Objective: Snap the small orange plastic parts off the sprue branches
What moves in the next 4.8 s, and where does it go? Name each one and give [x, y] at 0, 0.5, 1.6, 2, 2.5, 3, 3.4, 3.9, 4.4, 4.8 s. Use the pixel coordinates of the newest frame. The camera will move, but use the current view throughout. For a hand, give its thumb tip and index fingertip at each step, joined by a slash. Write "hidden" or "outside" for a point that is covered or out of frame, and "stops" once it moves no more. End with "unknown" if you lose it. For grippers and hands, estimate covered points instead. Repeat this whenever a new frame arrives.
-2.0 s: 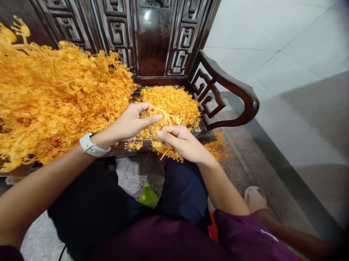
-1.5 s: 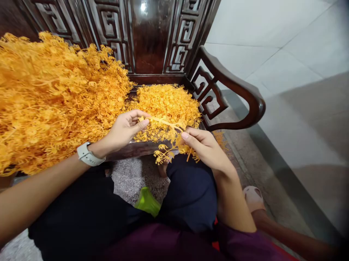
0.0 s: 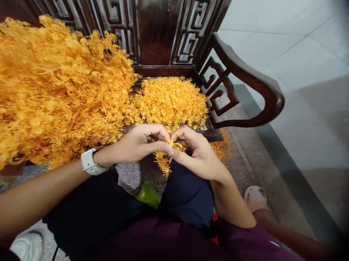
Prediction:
orange plastic sprue branch: [166, 154] [169, 154] [174, 160] [178, 168] [179, 150] [179, 132] [171, 115] [167, 125] [173, 131] [174, 135]
left hand: [177, 147]/[168, 147] [172, 148]/[162, 150] [178, 157]/[159, 164] [179, 146]/[164, 165] [159, 107]/[156, 99] [173, 116]/[172, 116] [172, 99]/[166, 103] [164, 105]/[153, 109] [177, 101]/[163, 112] [172, 99]/[160, 107]
right hand: [166, 153]/[172, 147] [167, 149]/[167, 150] [166, 165]/[173, 164] [181, 175]/[187, 177] [192, 127]/[189, 132] [181, 122]/[184, 111] [162, 107]/[173, 96] [159, 103]/[171, 105] [165, 105]/[178, 105] [164, 105]/[177, 106]

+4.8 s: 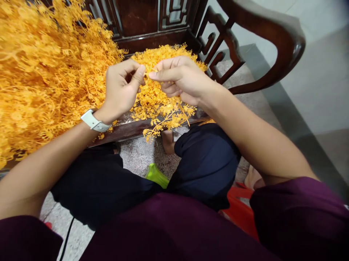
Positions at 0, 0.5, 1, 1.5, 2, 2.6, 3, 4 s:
orange plastic sprue branch: [164, 110] [163, 108] [156, 106] [151, 99] [151, 103] [169, 94] [167, 93] [157, 98]
left hand: [151, 64]/[143, 80] [151, 69]/[144, 76] [148, 61]/[138, 75] [146, 61]/[144, 80] [152, 78]/[140, 91] [133, 65]/[133, 69] [144, 70]/[149, 80] [149, 77]/[141, 77]
right hand: [144, 74]/[162, 73] [143, 78]/[161, 77] [138, 68]/[156, 71] [141, 65]/[154, 66] [141, 67]/[149, 74] [161, 37]/[168, 51] [152, 65]/[154, 63] [142, 80]/[154, 78]

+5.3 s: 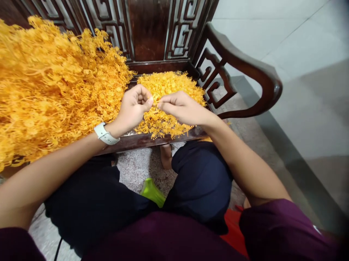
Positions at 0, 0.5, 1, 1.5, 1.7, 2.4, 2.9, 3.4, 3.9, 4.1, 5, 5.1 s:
orange plastic sprue branch: [162, 117] [158, 111] [182, 119] [197, 108] [200, 97] [204, 76] [198, 100] [156, 115] [150, 115] [157, 105] [213, 102] [218, 107]
left hand: [155, 101]/[149, 100] [154, 87]/[152, 82] [168, 82]/[165, 73] [214, 85]/[211, 75] [217, 70]/[211, 64] [230, 38]/[219, 47] [241, 62]/[193, 90] [166, 60]/[156, 89] [156, 78]/[163, 84] [165, 79]/[169, 74] [222, 111]/[212, 91] [224, 101]/[214, 97]
right hand: [160, 106]/[171, 113] [156, 100]/[157, 107] [183, 88]/[182, 95] [216, 58]/[201, 81] [229, 45]/[198, 77] [238, 35]/[215, 66] [211, 63]/[200, 84] [203, 90]/[196, 103] [184, 79]/[183, 72] [184, 78]/[175, 84] [213, 99]/[214, 96] [225, 99]/[223, 98]

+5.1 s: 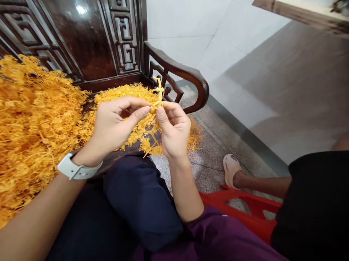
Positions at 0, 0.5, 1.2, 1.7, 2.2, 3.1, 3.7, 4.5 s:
orange plastic sprue branch: [155, 116] [141, 131] [143, 134] [153, 136] [160, 137] [143, 131] [139, 132] [140, 130]
left hand: [155, 111]/[150, 107] [142, 98]/[129, 103] [146, 117]/[139, 121] [151, 125]/[142, 126] [130, 107]/[126, 98] [139, 117]/[136, 114] [135, 125]/[133, 123] unknown
right hand: [156, 108]/[157, 107] [148, 116]/[145, 106] [141, 111]/[144, 119] [155, 112]/[153, 123] [166, 110]/[163, 117] [140, 120]/[142, 121] [134, 125]/[138, 130] [135, 132]/[139, 133]

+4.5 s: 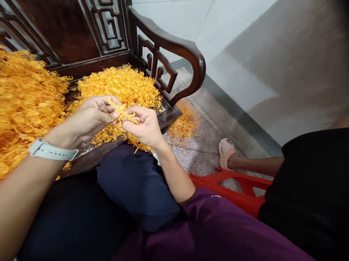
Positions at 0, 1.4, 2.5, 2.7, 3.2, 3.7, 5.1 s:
orange plastic sprue branch: [124, 120] [136, 122] [128, 130] [128, 128] [135, 131] hidden [143, 139]
right hand: [119, 123]/[124, 123] [132, 104]/[131, 102] [120, 110]/[122, 118] [120, 113]/[125, 122] [130, 112]/[128, 115] unknown

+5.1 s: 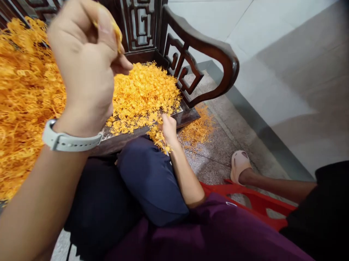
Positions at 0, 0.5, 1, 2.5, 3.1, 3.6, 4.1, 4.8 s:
orange plastic sprue branch: [160, 134] [162, 127] [160, 126] [161, 132] [181, 74] [152, 102] [145, 109] [151, 113]
right hand: [159, 112]/[162, 118] [159, 106]/[160, 113] [155, 108]/[158, 115] [166, 108]/[166, 118] outside/[193, 24] [136, 79]/[145, 88] [133, 106]/[139, 107] [139, 110]/[148, 112]

